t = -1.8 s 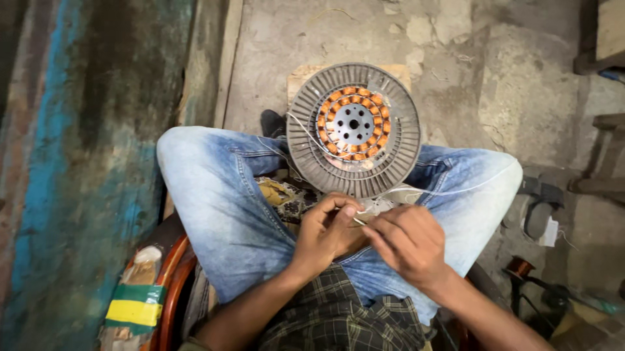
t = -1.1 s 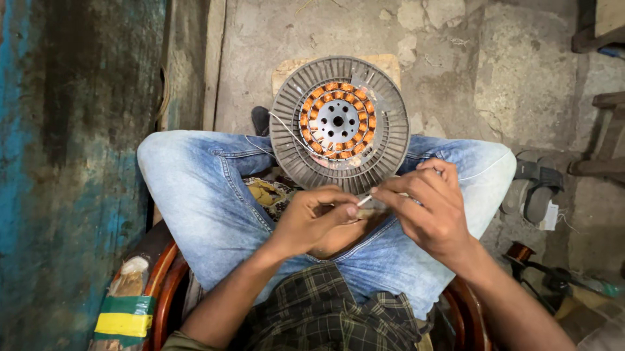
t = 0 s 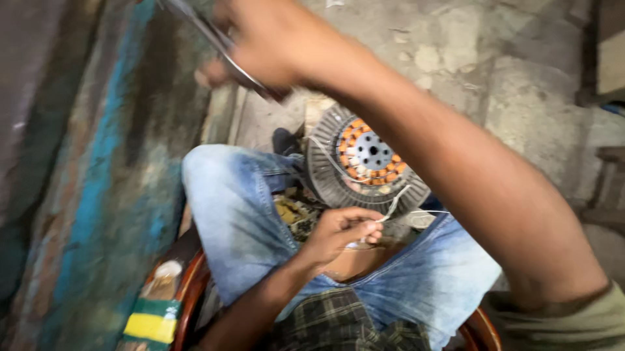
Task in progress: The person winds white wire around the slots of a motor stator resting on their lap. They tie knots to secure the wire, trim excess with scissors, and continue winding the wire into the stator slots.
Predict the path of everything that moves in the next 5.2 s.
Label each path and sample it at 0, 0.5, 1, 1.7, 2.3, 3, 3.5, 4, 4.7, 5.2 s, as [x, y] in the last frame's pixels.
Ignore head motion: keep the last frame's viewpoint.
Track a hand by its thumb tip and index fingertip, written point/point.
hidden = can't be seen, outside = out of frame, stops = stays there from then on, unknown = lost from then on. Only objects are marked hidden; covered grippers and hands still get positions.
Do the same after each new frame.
large metal scissors: [217, 41] [425, 274] [453, 265] [449, 254] [449, 246] [506, 169] outside hidden hidden hidden
long white wire: [393, 209] [427, 220] [481, 217] [477, 206] [485, 207] [449, 208] [430, 210] [424, 207] [406, 229] [474, 216]
left hand: [371, 224]/[381, 217] [386, 193]/[389, 189] [449, 201]/[453, 195] [454, 210]/[454, 206] [455, 215]/[453, 212] [419, 218]/[419, 214] [419, 240]/[421, 235] [408, 223]/[411, 218] [341, 193]/[350, 192] [358, 227]/[365, 221]
right hand: [218, 76]/[235, 60] [417, 324]/[428, 269] [436, 302]/[444, 254] [430, 300]/[445, 250] [424, 297]/[454, 243] [522, 195]/[476, 182] [220, 54]/[208, 9] [100, 7]/outside [451, 265]/[439, 254] [594, 207]/[573, 201]

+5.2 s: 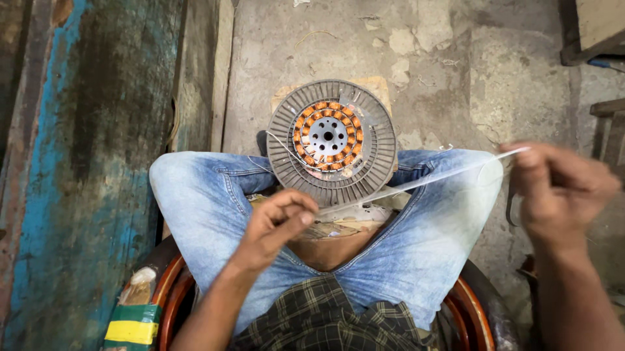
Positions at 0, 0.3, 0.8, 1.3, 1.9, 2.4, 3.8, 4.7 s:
long white wire: [410, 185] [341, 144] [376, 226] [268, 226] [313, 209] [340, 224] [350, 228] [329, 226]
left hand: [304, 216]/[312, 210] [138, 144]/[141, 141] [257, 196]/[249, 179] [54, 237]/[34, 238] [218, 202]/[249, 200] [304, 276]/[301, 214] [301, 234]/[296, 197] [325, 278]/[336, 251]
right hand: [520, 156]/[504, 153] [529, 146]/[524, 145] [378, 283]/[373, 270] [446, 196]/[451, 188] [388, 220]/[388, 214] [369, 271]/[369, 260] [374, 258]/[377, 249] [375, 256]/[372, 246]

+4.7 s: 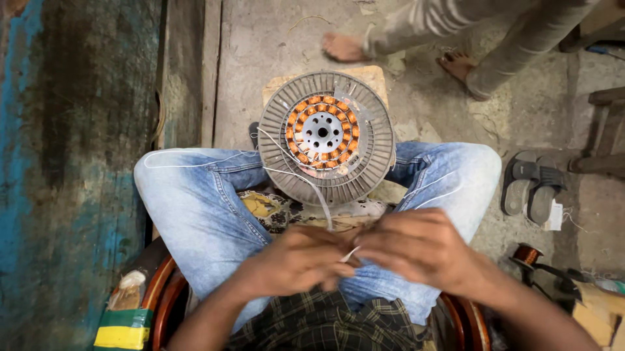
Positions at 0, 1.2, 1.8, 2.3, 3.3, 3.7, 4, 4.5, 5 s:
long white wire: [330, 224] [275, 182] [276, 179] [296, 201] [316, 232] [353, 243] [357, 222] stops
left hand: [326, 277]/[337, 249] [267, 212]/[270, 206] [264, 213]/[267, 206] [323, 238]/[324, 226] [210, 231]/[222, 231] [249, 243]/[253, 235] [305, 246]/[303, 232] [319, 156]/[320, 141] [347, 187]/[347, 161]
right hand: [377, 253]/[374, 243] [388, 142]/[389, 134] [404, 128]/[408, 124] [361, 223]/[349, 177] [443, 250]/[430, 246] [529, 229]/[533, 228] [532, 216]/[552, 208] [343, 143]/[334, 125] [364, 181]/[364, 173]

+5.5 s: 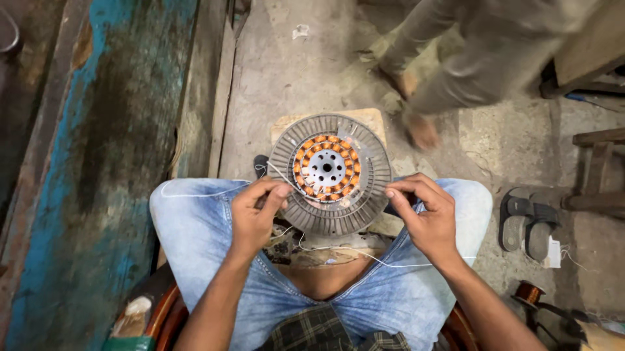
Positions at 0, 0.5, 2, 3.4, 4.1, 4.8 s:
thin copper wire: [337, 198] [330, 213] [331, 220] [323, 243] [338, 227] [342, 231]
left hand: [284, 191]/[289, 190] [250, 186]/[252, 200] [257, 186]/[260, 197] [292, 194]/[304, 171] [333, 236]/[334, 227] [338, 241]/[337, 228]
right hand: [390, 192]/[390, 187] [366, 213]/[363, 207] [375, 214]/[375, 207] [332, 268]/[330, 259] [347, 238]/[342, 226] [346, 236]/[347, 229]

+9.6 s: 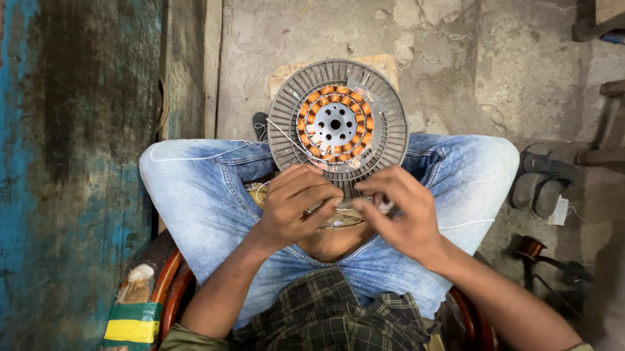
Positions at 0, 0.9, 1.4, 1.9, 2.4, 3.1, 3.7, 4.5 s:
right hand: [356, 205]/[359, 192] [356, 200]/[356, 190] [358, 203]/[355, 210] [349, 199]/[353, 185] [357, 209]/[354, 201] [353, 212]/[350, 206] [353, 208]/[355, 203] [355, 207]/[355, 208]

